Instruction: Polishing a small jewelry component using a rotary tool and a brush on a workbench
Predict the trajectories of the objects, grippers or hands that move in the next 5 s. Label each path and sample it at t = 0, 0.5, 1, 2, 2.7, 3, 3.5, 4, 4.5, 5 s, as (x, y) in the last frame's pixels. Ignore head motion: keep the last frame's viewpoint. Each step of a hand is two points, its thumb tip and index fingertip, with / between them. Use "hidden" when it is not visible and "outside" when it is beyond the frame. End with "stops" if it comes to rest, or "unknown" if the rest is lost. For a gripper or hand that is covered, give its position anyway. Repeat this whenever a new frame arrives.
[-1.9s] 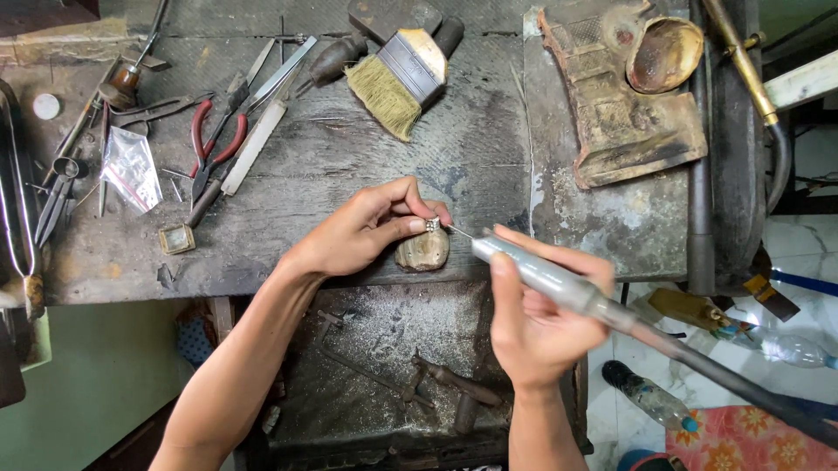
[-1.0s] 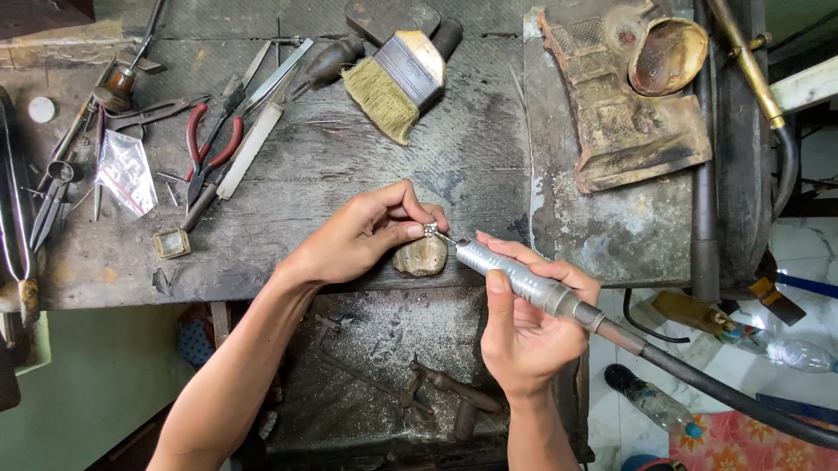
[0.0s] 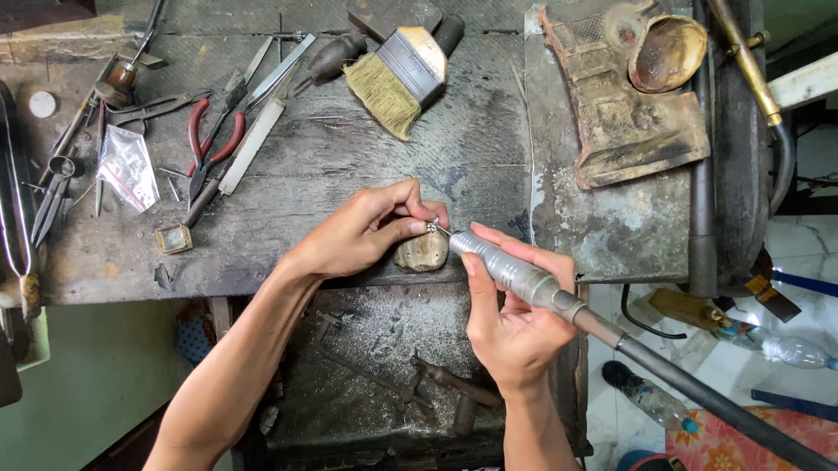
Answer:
small silver ring: (433, 226) (434, 226) (418, 198) (418, 212) (421, 219) (420, 219) (433, 227) (430, 224) (434, 227) (434, 229)
silver rotary tool handpiece: (508, 271) (555, 288) (568, 283) (568, 285) (560, 280) (559, 281) (531, 272) (523, 267) (510, 275) (511, 273)
left hand: (427, 222)/(413, 228) (427, 222)/(423, 224) (408, 200)/(415, 185) (412, 204)/(427, 198) (412, 209)/(423, 212) (412, 209)/(423, 212) (431, 231)/(432, 224) (427, 230)/(433, 219) (429, 226)/(418, 234) (429, 230)/(420, 233)
right hand: (469, 260)/(504, 248) (523, 276)/(562, 268) (551, 276)/(590, 276) (547, 276)/(586, 275) (542, 273)/(582, 272) (541, 274)/(582, 273) (508, 269)/(548, 261) (504, 263)/(543, 260) (473, 258)/(518, 255) (477, 263)/(513, 255)

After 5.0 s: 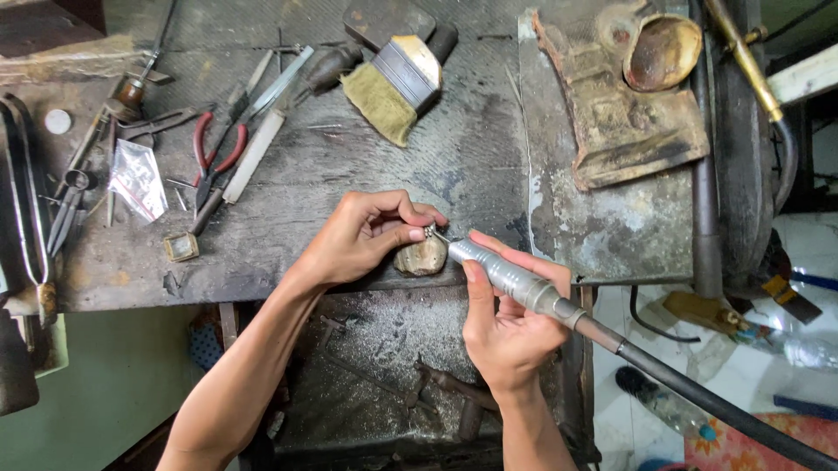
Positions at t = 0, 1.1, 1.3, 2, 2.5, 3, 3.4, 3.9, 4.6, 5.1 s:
small silver ring: (429, 232) (341, 247) (324, 256) (325, 274) (381, 363) (370, 333) (358, 322) (359, 320) (380, 325) (366, 316)
silver rotary tool handpiece: (504, 273) (615, 151) stops
wide brush with short yellow handle: (393, 88) (393, 88) (393, 88) (393, 88) (387, 89) (451, 207) (486, 249) (493, 217) (480, 254) (461, 308)
left hand: (425, 233)/(415, 236) (322, 251)/(333, 247) (315, 262)/(314, 254) (320, 290)/(320, 264) (391, 372)/(397, 348) (383, 353)/(375, 317) (370, 336)/(363, 308) (368, 329)/(362, 306) (390, 340)/(384, 308) (368, 323)/(362, 314)
right hand: (469, 264)/(505, 256) (386, 181)/(386, 182) (326, 306)/(368, 247) (439, 161)/(427, 152) (387, 114)/(403, 50) (495, 200)/(435, 220) (543, 260)/(489, 243) (535, 235)/(521, 213) (540, 277)/(456, 254) (493, 323)/(465, 305)

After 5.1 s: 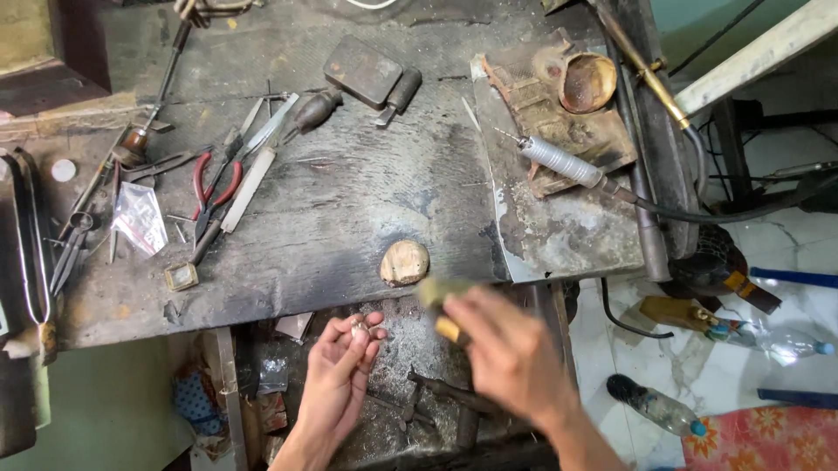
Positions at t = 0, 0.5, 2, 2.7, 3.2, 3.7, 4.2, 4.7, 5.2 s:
small silver ring: (361, 328) (371, 359) (300, 345) (332, 351) (350, 337) (372, 320) (382, 269) (365, 240) (365, 240)
silver rotary tool handpiece: (563, 162) (563, 162) (563, 162) (563, 162) (563, 162) (563, 162) (564, 160) (579, 176) (577, 275)
wide brush with short yellow handle: (448, 307) (450, 202) hidden (339, 322) (356, 387) (461, 196) (407, 143) stops
flat whitish stick: (247, 190) (247, 190) (247, 190) (247, 190) (247, 190) (247, 190) (247, 190) (247, 190) (249, 171)
left hand: (364, 335)/(358, 327) (367, 369)/(365, 356) (310, 356)/(295, 329) (338, 361)/(331, 348) (337, 352)/(372, 333) (378, 331)/(381, 303) (375, 276)/(377, 260) (346, 253)/(349, 232) (242, 192)/(234, 187)
right hand: (477, 316)/(451, 299) (464, 220)/(465, 189) (359, 213)/(294, 166) (369, 334)/(346, 323) (379, 401)/(352, 368) (457, 210)/(488, 157) (544, 155)/(582, 124) (568, 161)/(566, 153) (541, 276)/(598, 249)

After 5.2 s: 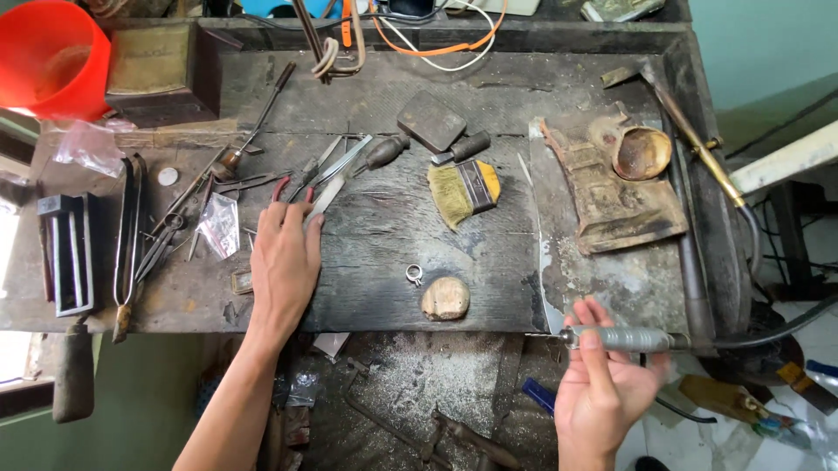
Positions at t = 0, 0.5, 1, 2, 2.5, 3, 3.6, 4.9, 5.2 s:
small silver ring: (414, 273) (414, 273) (414, 273) (455, 275) stops
silver rotary tool handpiece: (619, 339) (554, 333) (562, 332) (538, 314) (533, 312) (531, 311) stops
flat whitish stick: (323, 199) (440, 312) (399, 264) (339, 225) stops
left hand: (316, 217)/(309, 211) (429, 317)/(447, 316) (388, 294)/(394, 280) (450, 277)/(459, 271) (452, 272)/(452, 276) stops
right hand: (584, 334)/(645, 316) (530, 332)/(564, 322) (537, 328)/(574, 316) (522, 309)/(554, 300) (517, 303)/(550, 299) (512, 301)/(545, 295) (514, 301)/(546, 295) (501, 294)/(526, 281) (500, 294)/(526, 284)

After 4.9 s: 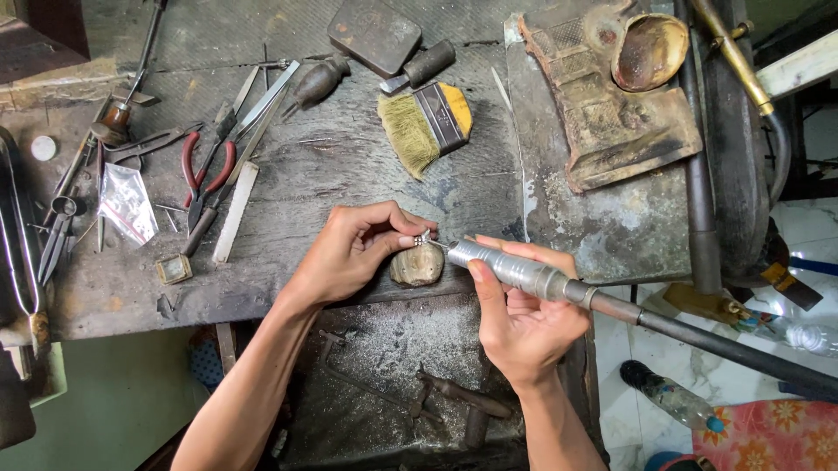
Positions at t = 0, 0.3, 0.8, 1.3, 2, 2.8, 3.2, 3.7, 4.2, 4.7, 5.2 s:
silver rotary tool handpiece: (508, 268) (509, 270) (505, 274) (539, 275) (503, 272) (500, 266) (500, 274) (517, 277) (512, 275) (508, 275) (500, 271)
left hand: (416, 238)/(407, 246) (415, 235)/(409, 245) (415, 235)/(414, 246) (414, 243)/(415, 240) (415, 242)/(415, 242) (418, 242)/(411, 249) (418, 243)/(414, 247) (418, 244)/(419, 243) (417, 245)/(423, 237) (419, 241)/(412, 247) (421, 241)/(412, 249)
right hand: (475, 267)/(505, 248) (474, 266)/(505, 250) (469, 269)/(502, 251) (520, 283)/(546, 263) (486, 276)/(519, 262) (470, 267)/(494, 244) (470, 273)/(497, 250) (490, 275)/(520, 261) (481, 272)/(510, 254) (475, 272)/(506, 250) (467, 267)/(494, 245)

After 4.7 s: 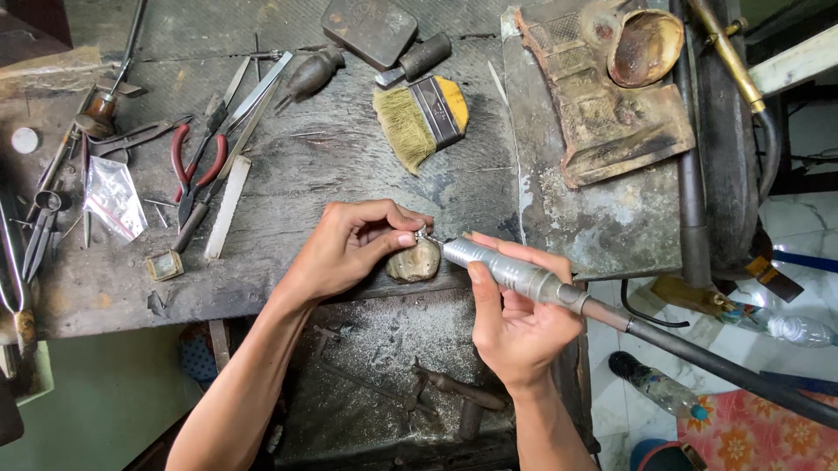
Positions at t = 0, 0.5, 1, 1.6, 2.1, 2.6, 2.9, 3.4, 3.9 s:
silver rotary tool handpiece: (505, 271) (497, 267) (499, 267) (498, 266) (539, 268) (514, 270) (514, 270) (506, 271) (501, 265)
right hand: (473, 268)/(503, 246) (464, 263)/(491, 241) (457, 259)/(482, 239) (452, 257)/(474, 238) (514, 272)/(554, 258) (494, 271)/(528, 256) (492, 269)/(525, 257) (474, 270)/(499, 252) (462, 264)/(484, 239)

